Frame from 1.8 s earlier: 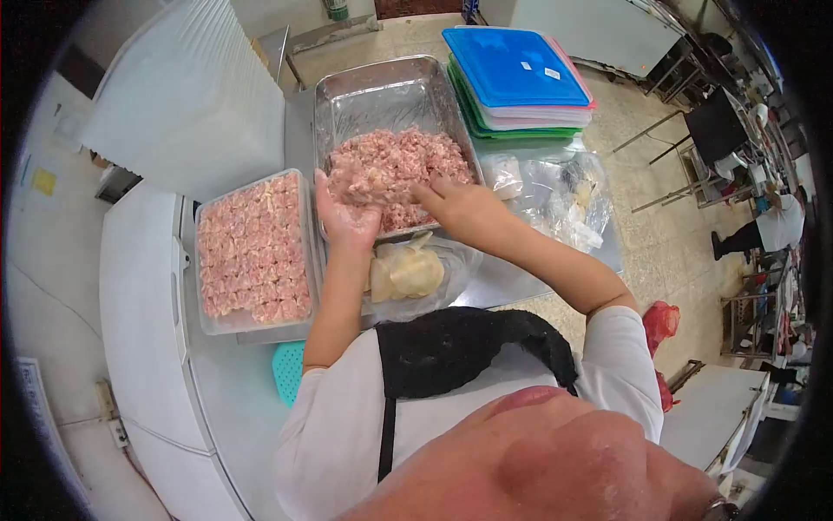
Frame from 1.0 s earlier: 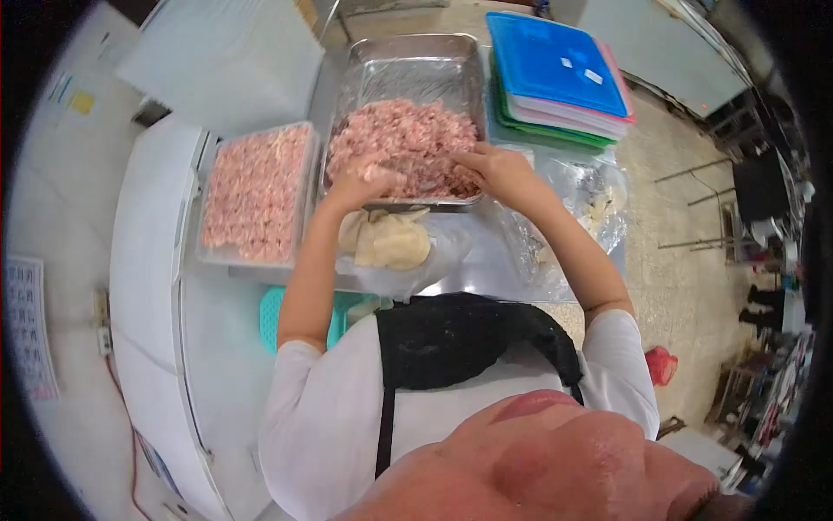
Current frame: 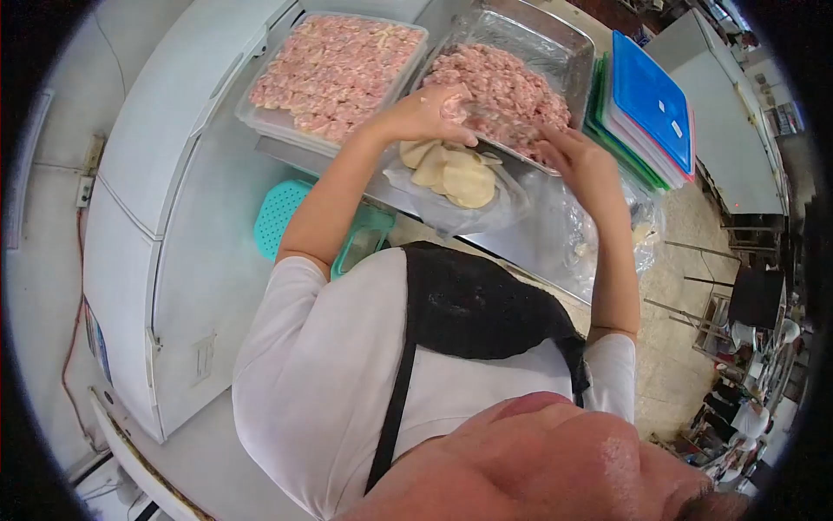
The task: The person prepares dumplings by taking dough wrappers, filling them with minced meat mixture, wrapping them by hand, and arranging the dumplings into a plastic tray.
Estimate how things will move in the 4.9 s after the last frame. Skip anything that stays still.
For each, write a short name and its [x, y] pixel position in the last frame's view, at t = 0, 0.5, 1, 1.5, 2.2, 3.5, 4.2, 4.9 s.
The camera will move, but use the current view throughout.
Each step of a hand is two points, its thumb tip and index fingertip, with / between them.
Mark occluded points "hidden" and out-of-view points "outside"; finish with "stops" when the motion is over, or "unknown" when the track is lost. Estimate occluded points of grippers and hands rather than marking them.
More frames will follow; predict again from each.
flat filling spatula: [521, 128] [438, 139] [473, 167] [506, 147] [576, 146] [514, 148] [511, 110] [539, 160]
open-topped meat dumpling: [454, 109] [272, 97] [285, 103] [284, 113] [291, 120] stops
round dough wrapper with filling: hidden hidden hidden hidden [481, 187] [425, 85] [469, 78] [463, 87]
left hand: [465, 133]/[463, 100] [276, 116]/[274, 93] [288, 114]/[289, 78] [291, 112]/[299, 91] [498, 173]/[500, 162] [422, 83]/[428, 77] [442, 49]/[482, 55] [469, 103]/[452, 60]
right hand: [548, 150]/[546, 130] [446, 160]/[451, 149] [470, 191]/[472, 178] [509, 176]/[501, 170] [587, 152]/[595, 157] [527, 149]/[531, 156] [533, 140]/[535, 125] [560, 164]/[566, 174]

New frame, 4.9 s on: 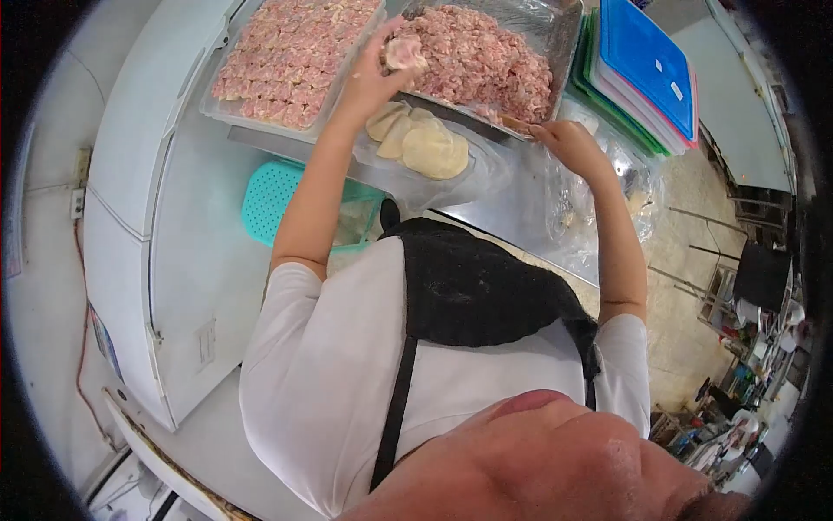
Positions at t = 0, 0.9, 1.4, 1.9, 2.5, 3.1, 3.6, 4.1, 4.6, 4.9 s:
flat filling spatula: [514, 124] [527, 94] [567, 95] [426, 77] [377, 102] [450, 109] [546, 89] [532, 117] [514, 125] [506, 123]
round dough wrapper with filling: [404, 53] [468, 75] [462, 67] [384, 59] [218, 92] [226, 97] [233, 106] stops
round dough wrapper with filling: hidden hidden hidden hidden hidden hidden [395, 153] [442, 151] [419, 112] [400, 109]
left hand: [420, 69]/[400, 25] [492, 101]/[482, 75] [490, 93]/[484, 56] [397, 88]/[401, 54] [225, 107]/[226, 75] [234, 106]/[240, 70] [330, 113]/[342, 83] [433, 161]/[426, 148] [406, 96]/[415, 103] [402, 119]/[408, 105]
right hand: [537, 128]/[546, 138] [548, 113]/[544, 97] [583, 118]/[578, 107] [461, 99]/[463, 77] [382, 117]/[394, 99] [452, 142]/[459, 127] [568, 90]/[583, 100] [549, 118]/[553, 119] [536, 128]/[539, 132] [522, 128]/[532, 132]

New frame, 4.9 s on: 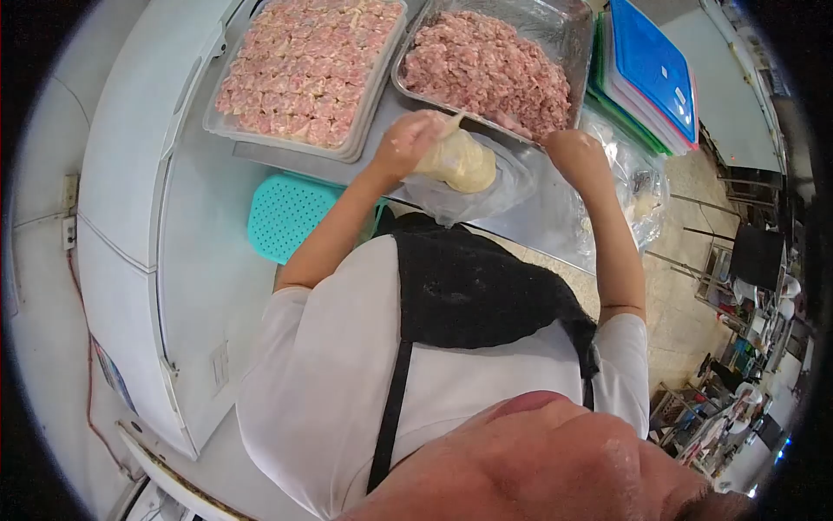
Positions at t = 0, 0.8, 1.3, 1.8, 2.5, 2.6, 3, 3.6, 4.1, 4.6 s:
flat filling spatula: [536, 138] [494, 98] [488, 102] [505, 82] [480, 112] [479, 124] [497, 112] [541, 65] [499, 84] [509, 104]
round dough wrapper with filling: [445, 129] [460, 124] [457, 129] [458, 123] [396, 100] [379, 90] [415, 139] [466, 52] [454, 55] [435, 43]
round dough wrapper: hidden [466, 140] [467, 141] [468, 127] [447, 131] [456, 157] hidden hidden hidden hidden
left hand: [441, 136]/[445, 122] [456, 119]/[465, 116] [448, 117]/[460, 109] [463, 129]/[456, 124] [378, 92]/[390, 90] [358, 83]/[377, 80] [430, 145]/[436, 134] [450, 37]/[464, 31] [412, 19]/[457, 24] [430, 31]/[432, 15]
right hand: [552, 144]/[560, 147] [503, 113]/[494, 122] [483, 127]/[478, 125] [485, 107]/[478, 115] [469, 144]/[471, 147] [480, 143]/[485, 146] [503, 104]/[513, 103] [549, 87]/[536, 86] [530, 110]/[529, 95] [525, 130]/[529, 117]

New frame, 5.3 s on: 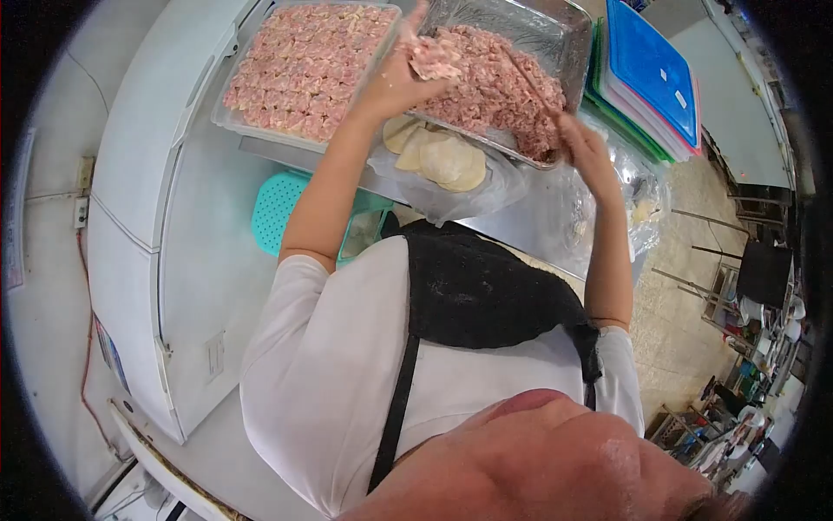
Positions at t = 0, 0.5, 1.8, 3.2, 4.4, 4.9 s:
flat filling spatula: [540, 98] [551, 99] [554, 109] [457, 132] [502, 128] [499, 97]
round dough wrapper with filling: [433, 57] [480, 82] [480, 87] [223, 105] hidden hidden
round dough wrapper with filling: hidden hidden hidden [415, 168] [443, 155] [458, 73]
left hand: [454, 78]/[441, 36] [496, 105]/[475, 76] [502, 111]/[500, 75] [232, 114]/[230, 83] [445, 149]/[443, 144] [430, 44]/[455, 44]
right hand: [551, 129]/[544, 118] [565, 124]/[560, 107] [577, 134]/[570, 118] [461, 161]/[459, 149] [514, 129]/[516, 133] [509, 104]/[502, 100]

